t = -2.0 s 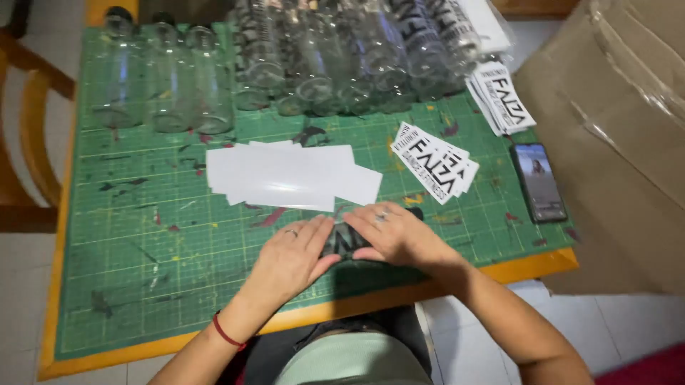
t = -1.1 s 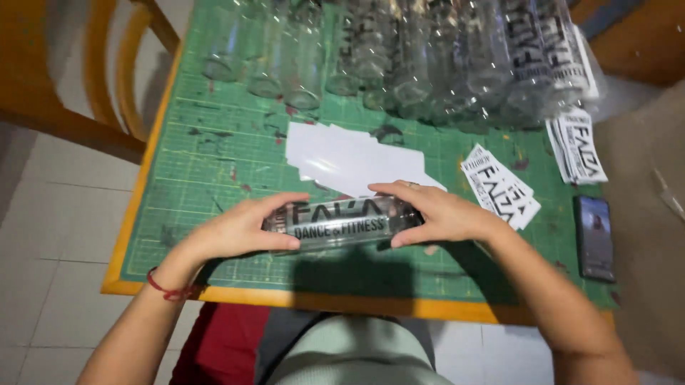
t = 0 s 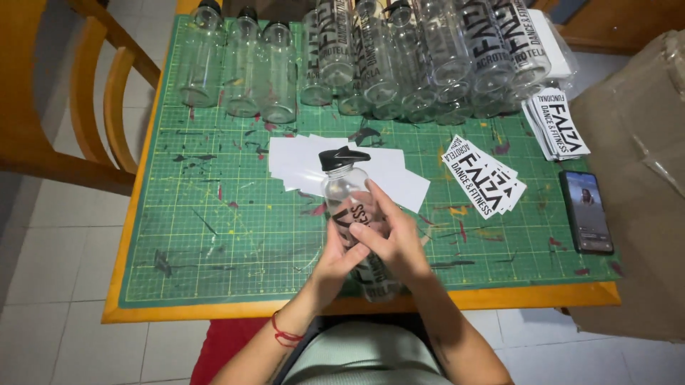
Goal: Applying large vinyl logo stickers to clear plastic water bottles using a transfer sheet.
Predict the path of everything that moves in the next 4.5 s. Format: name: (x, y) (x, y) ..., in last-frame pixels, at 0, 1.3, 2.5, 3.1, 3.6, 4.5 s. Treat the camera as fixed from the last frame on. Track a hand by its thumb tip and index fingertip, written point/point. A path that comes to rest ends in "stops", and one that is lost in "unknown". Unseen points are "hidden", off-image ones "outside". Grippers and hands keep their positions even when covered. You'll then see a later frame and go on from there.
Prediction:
clear plastic bottle with black cap and logo: (361, 225) (362, 225) (221, 244) (189, 241) (242, 50) (286, 45)
clear plastic bottle with black cap: (278, 73) (278, 73) (278, 73) (275, 53) (481, 86) (475, 231)
left hand: (367, 243)/(353, 208) (377, 253)/(359, 204) (213, 247)/(223, 218) (190, 249)/(196, 213) (257, 61)/(222, 38) (290, 38)/(255, 23)
right hand: (350, 228)/(367, 178) (369, 222)/(374, 187) (256, 103)/(283, 58) (247, 82)/(277, 40) (486, 199)/(533, 132) (489, 270)/(463, 250)

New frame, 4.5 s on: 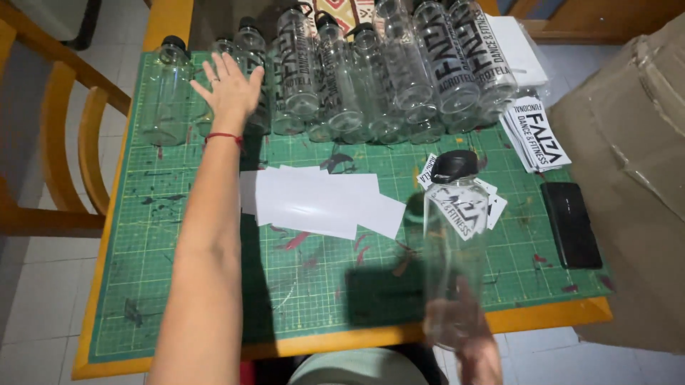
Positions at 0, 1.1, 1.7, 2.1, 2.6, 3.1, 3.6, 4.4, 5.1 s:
clear plastic bottle with black cap and logo: (253, 75) (259, 94) stops
clear plastic bottle with black cap: (456, 251) (387, 271) (389, 279) (392, 289) (385, 268) (379, 292) stops
FAIZA vinyl logo sticker: (455, 201) (455, 201) (456, 189) (438, 203) (456, 214) (383, 250) (399, 228) stops
left hand: (259, 66)/(224, 53) (344, 294)/(372, 250) (340, 307)/(366, 255) (341, 315)/(364, 261) (346, 294)/(357, 259) (362, 286)/(353, 236) (364, 239)/(366, 215) (379, 262)/(385, 219) (376, 265)/(383, 220)
right hand: (470, 293)/(444, 272) (442, 210)/(464, 186) (467, 206)/(466, 195) (469, 221)/(458, 208) (490, 234)/(481, 221) (404, 258)/(394, 247) (372, 254)/(370, 241) (379, 244)/(386, 236) (384, 240)/(388, 236)

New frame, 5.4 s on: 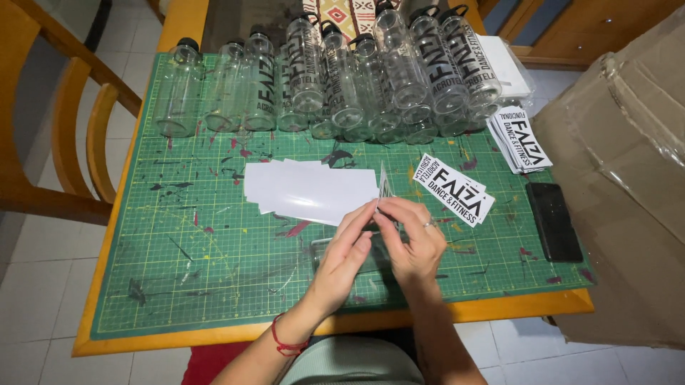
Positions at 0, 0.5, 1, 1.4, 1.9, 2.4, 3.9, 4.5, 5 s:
FAIZA vinyl logo sticker: (385, 192) (386, 193) (384, 195) (384, 195) (383, 197) (383, 196) (384, 197) (381, 198) (369, 204)
left hand: (366, 238)/(374, 203) (366, 240)/(373, 203) (365, 241)/(374, 204) (365, 240)/(374, 203) (367, 241)/(374, 204) (367, 242)/(375, 204) (362, 244)/(377, 208) (362, 241)/(375, 208) (347, 211)/(350, 209)

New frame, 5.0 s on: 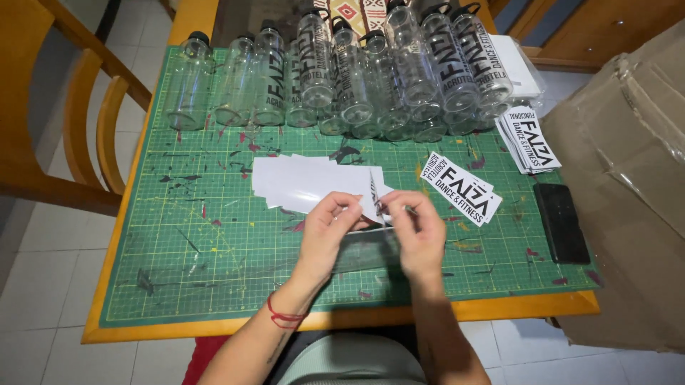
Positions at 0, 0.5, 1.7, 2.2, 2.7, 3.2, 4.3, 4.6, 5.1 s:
clear plastic bottle with black cap: (375, 250) (375, 250) (375, 250) (375, 250) (375, 250) (375, 250) (384, 248) (383, 241) (328, 224)
FAIZA vinyl logo sticker: (379, 200) (434, 179) (420, 234) (396, 244) (376, 256) (377, 255) (495, 280) (526, 276) (543, 290)
white sticker backing sheet: (359, 195) (320, 179) (320, 190) stops
left hand: (356, 207)/(359, 205) (272, 178)/(275, 180) (374, 240)/(380, 224) (348, 244)/(345, 242) (334, 256)/(325, 262) (336, 257)/(327, 262) (377, 265)/(369, 225) (376, 258)/(361, 219) (333, 243)/(329, 224)
right hand: (394, 203)/(389, 207) (495, 194)/(487, 190) (462, 235)/(477, 212) (444, 236)/(447, 233) (419, 246)/(421, 251) (420, 245)/(423, 252) (558, 295)/(561, 297) (610, 316)/(609, 317) (613, 322)/(613, 317)

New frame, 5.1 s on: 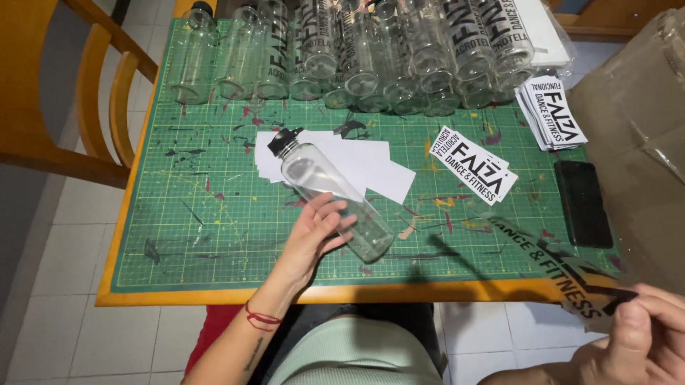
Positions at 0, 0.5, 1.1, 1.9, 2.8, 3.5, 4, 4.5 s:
clear plastic bottle with black cap: (332, 197) (329, 197) (372, 209) (375, 215) stops
FAIZA vinyl logo sticker: (557, 267) (551, 314) (522, 312) (402, 283) (390, 238) (371, 221) stops
left hand: (336, 216)/(333, 197) (343, 218)/(332, 195) (359, 217)/(354, 191) (377, 309)/(371, 262) (337, 226)/(338, 217) (326, 202)/(324, 207) stops
right hand: (633, 301)/(633, 298) (629, 299)/(623, 300) (570, 289)/(573, 290) (454, 271)/(460, 281) (444, 234)/(443, 241) (415, 211)/(422, 219) stops

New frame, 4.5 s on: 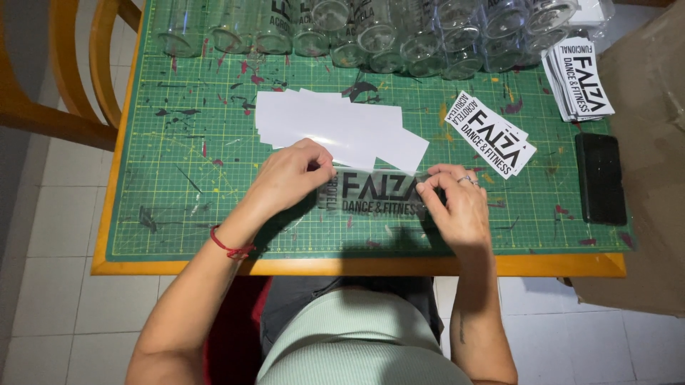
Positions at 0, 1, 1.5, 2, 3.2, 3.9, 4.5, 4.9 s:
left hand: (331, 171)/(328, 177) (333, 172)/(331, 176) (332, 177)/(330, 175) (333, 189)/(329, 169) (334, 189)/(330, 170) (333, 189)/(330, 158) (333, 191)/(327, 151) (333, 192)/(327, 152)
right hand: (420, 187)/(429, 195) (421, 187)/(429, 195) (420, 187)/(429, 195) (422, 191)/(428, 194) (422, 190)/(431, 195) (424, 191)/(441, 188) (351, 222)/(376, 183) (382, 225)/(416, 186)

